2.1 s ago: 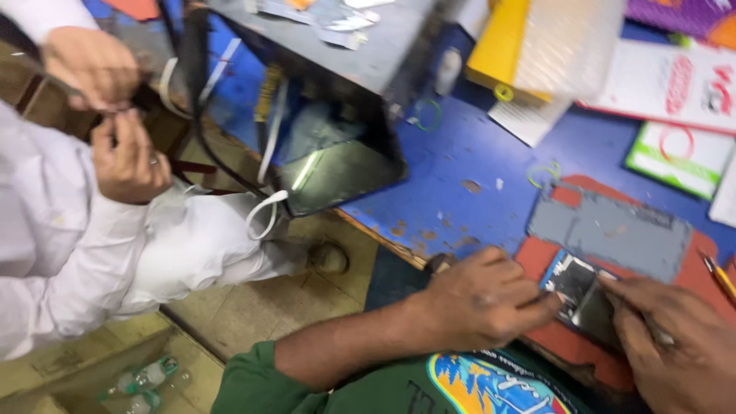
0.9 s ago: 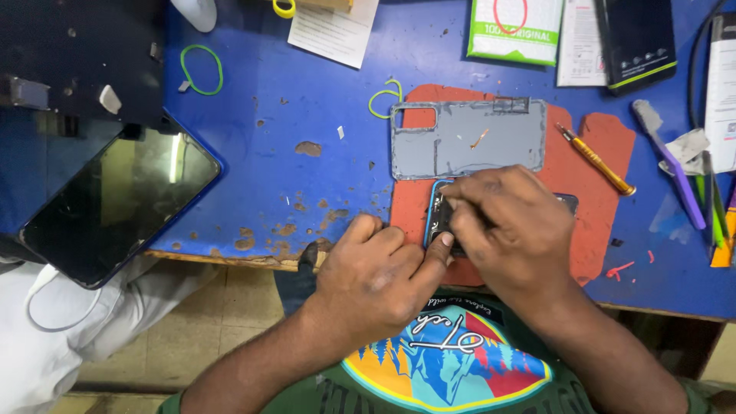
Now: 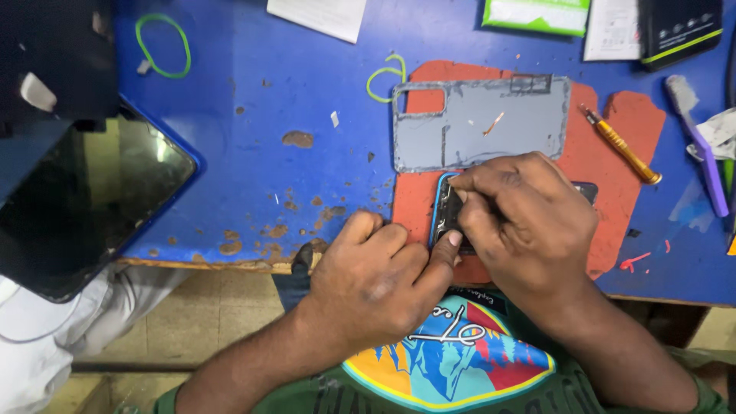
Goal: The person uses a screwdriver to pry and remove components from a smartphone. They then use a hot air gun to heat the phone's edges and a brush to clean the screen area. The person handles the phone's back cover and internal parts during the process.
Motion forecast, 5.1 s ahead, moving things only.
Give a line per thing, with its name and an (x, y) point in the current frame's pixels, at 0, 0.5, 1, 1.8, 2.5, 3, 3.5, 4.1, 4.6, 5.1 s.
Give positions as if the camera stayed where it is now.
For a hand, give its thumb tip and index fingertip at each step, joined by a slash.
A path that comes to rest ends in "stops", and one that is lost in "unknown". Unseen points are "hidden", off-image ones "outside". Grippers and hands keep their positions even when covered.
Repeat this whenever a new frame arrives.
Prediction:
opened blue smartphone: (513, 219) (513, 220) (511, 221) (513, 221) (516, 219) (517, 215) (515, 216) (516, 220) (549, 257) (518, 235)
small metal blade: (454, 189) (455, 189) (452, 193) (444, 219) (448, 206) (446, 215) (444, 210) hidden hidden hidden
left hand: (439, 266)/(448, 240) (439, 266)/(449, 239) (436, 270)/(448, 242) (433, 270)/(437, 251) (433, 277)/(438, 255) (434, 277)/(440, 252) (432, 277)/(442, 251) (433, 270)/(452, 240) (480, 282)/(503, 269) (454, 276)/(483, 207)
right hand: (473, 190)/(468, 180) (475, 193)/(469, 183) (470, 196)/(467, 186) (457, 214)/(456, 205) (459, 206)/(457, 195) (460, 217)/(455, 203) (456, 205)/(457, 199) (469, 177)/(476, 179) (533, 178)/(540, 174) (580, 251)/(583, 243)

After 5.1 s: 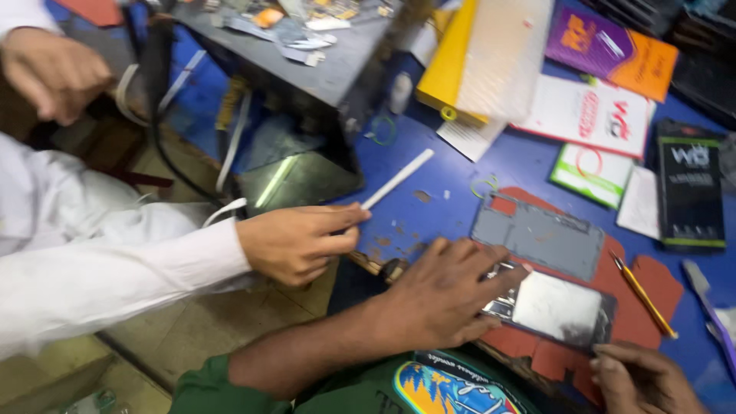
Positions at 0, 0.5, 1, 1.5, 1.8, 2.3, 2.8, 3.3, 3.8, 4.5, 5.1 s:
opened blue smartphone: (549, 305) (559, 277) (572, 290) (567, 285) (569, 283) (568, 282) (566, 279) (566, 278) (567, 278) (570, 279) (573, 277)
gray phone back cover: (538, 236) (517, 189) (508, 194) stops
small metal blade: hidden hidden (593, 231) (585, 233) (587, 227) (585, 227) (578, 235) (574, 239) (570, 244) hidden hidden
left hand: (490, 330)/(524, 274) (539, 361)/(524, 278) (521, 349)/(542, 295) (525, 344)/(539, 295) (527, 345)/(537, 293) (524, 345)/(538, 293) (520, 343)/(534, 292) (521, 343)/(534, 291) (521, 344)/(533, 292) (517, 340)/(532, 290) (518, 342)/(533, 282)
right hand: (606, 369)/(610, 363) (623, 289)/(632, 284) (600, 236)/(606, 232) (597, 234)/(599, 236) (597, 236)/(599, 233) (597, 236)/(597, 235) (589, 242)/(591, 241) (581, 245)/(585, 245) (577, 248)/(582, 248) (561, 267)/(567, 264) (549, 279)/(554, 273)

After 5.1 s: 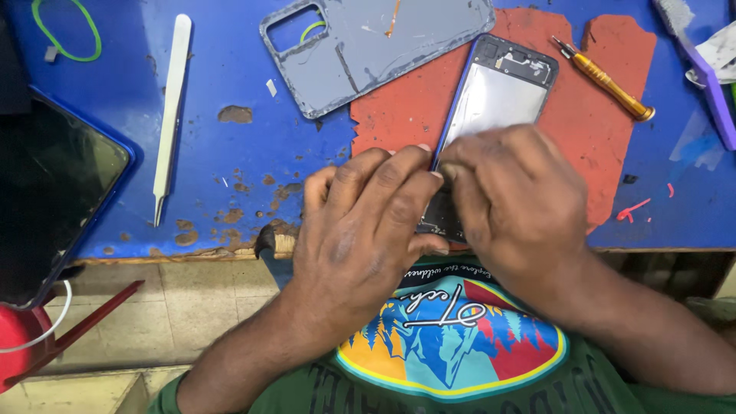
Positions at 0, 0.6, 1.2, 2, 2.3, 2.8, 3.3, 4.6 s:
opened blue smartphone: (488, 138) (481, 132) (475, 130) (472, 131) (467, 135) (469, 133) (472, 140) (443, 147)
small metal blade: hidden hidden hidden hidden hidden hidden (506, 181) (641, 186)
left hand: (442, 251)/(435, 171) (443, 250)/(423, 130) (429, 246)/(420, 121) (422, 240)/(419, 124) (427, 241)/(416, 125) (416, 231)/(415, 126) (429, 254)/(422, 142) (382, 141)/(486, 86)
right hand: (456, 156)/(456, 148) (447, 178)/(443, 166) (438, 190)/(435, 176) (430, 223)/(428, 207) (433, 189)/(432, 179) (420, 229)/(413, 208) (522, 181)/(531, 173) (649, 207)/(657, 193)

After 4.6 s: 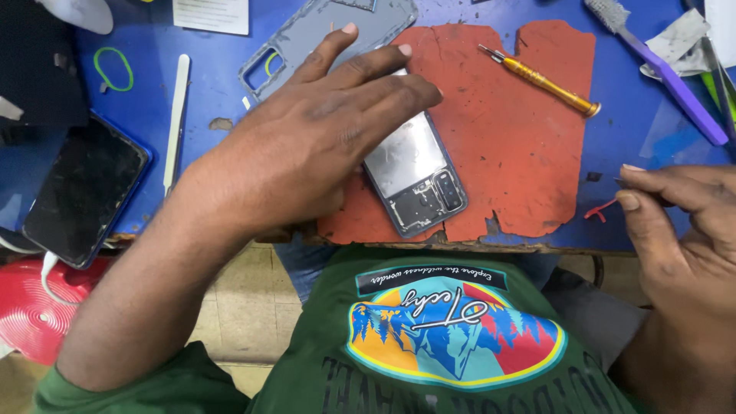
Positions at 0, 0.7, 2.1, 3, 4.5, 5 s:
opened blue smartphone: (399, 147) (377, 168) (424, 166) (416, 161) (417, 169) (428, 172)
small metal blade: (619, 181) (606, 179) hidden hidden hidden (441, 174)
left hand: (348, 145)/(427, 92) (348, 220)/(362, 104) (359, 225)/(291, 111) (355, 219)/(278, 107) (349, 217)/(299, 119) (359, 220)/(320, 131)
right hand: (630, 200)/(633, 186) (621, 191)/(623, 182) (362, 153)/(350, 146) (364, 195)/(351, 185) (366, 216)/(347, 198) (451, 168)/(442, 160)

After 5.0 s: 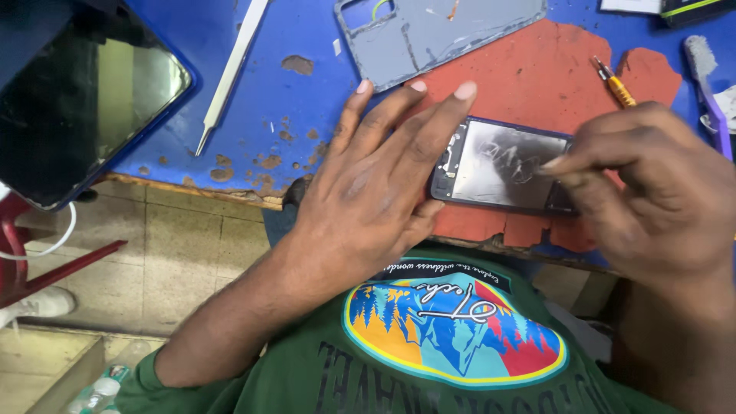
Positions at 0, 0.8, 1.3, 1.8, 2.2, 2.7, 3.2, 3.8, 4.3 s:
opened blue smartphone: (520, 169) (540, 170) (516, 138) (536, 145) (559, 150) (529, 147) (516, 147) (570, 149) (570, 149)
small metal blade: (542, 174) (584, 193) (678, 176) (601, 86) (627, 89) (607, 126) (585, 138) (573, 143) (587, 70)
black camera lens cover: (589, 145) (589, 145) (589, 145) (589, 145) (589, 145) (537, 83) (524, 78) (538, 51) (510, 21)
left hand: (435, 206)/(456, 100) (470, 173)/(436, 121) (492, 205)/(487, 129) (512, 246)/(501, 166) (518, 207)/(522, 156) (536, 104)/(573, 25) (517, 110)/(548, 30) (519, 66)/(546, 35) (513, 140)/(531, 102)
right hand: (552, 170)/(552, 160) (589, 202)/(588, 176) (676, 178)/(677, 172) (612, 97)/(619, 95) (634, 92)/(642, 92) (611, 135)/(624, 105) (588, 146)/(596, 122) (581, 150)/(585, 132) (596, 77)/(605, 65)

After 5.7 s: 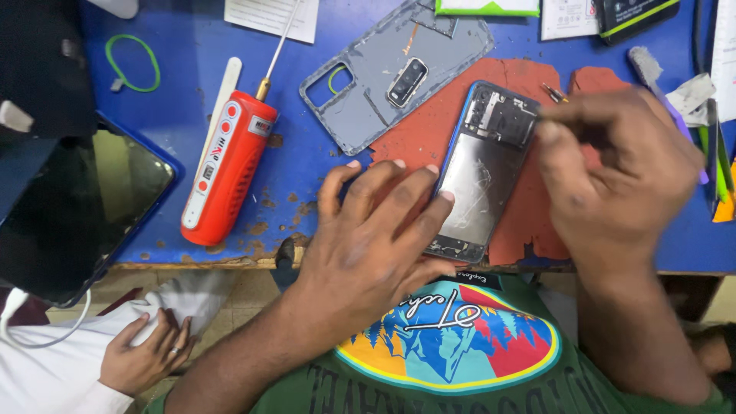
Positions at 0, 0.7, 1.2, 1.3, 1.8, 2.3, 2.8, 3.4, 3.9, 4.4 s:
opened blue smartphone: (478, 173) (485, 165) (485, 165) (485, 165) (454, 170) (440, 184) (430, 180) stops
small metal blade: (535, 120) (532, 179) stops
red electric tool with metal rod: (228, 168) (238, 208) (550, 234) (568, 234) (628, 245) (584, 273) (579, 278) (581, 279) (585, 279) (577, 279)
left hand: (449, 269)/(442, 200) (274, 220)/(215, 168) (421, 203)/(440, 166) (431, 186)/(483, 148) (428, 161)/(501, 109) (410, 228)/(454, 117) (464, 243)/(457, 169) (467, 239)/(452, 167) stops
right hand: (547, 122)/(548, 124) (553, 220)/(547, 197) (563, 236)/(522, 177) (571, 234)/(543, 175) (602, 252)/(635, 209) (553, 278)/(590, 252) (553, 282)/(585, 260) (555, 284)/(589, 260) (558, 288)/(590, 261) (553, 283)/(586, 259)

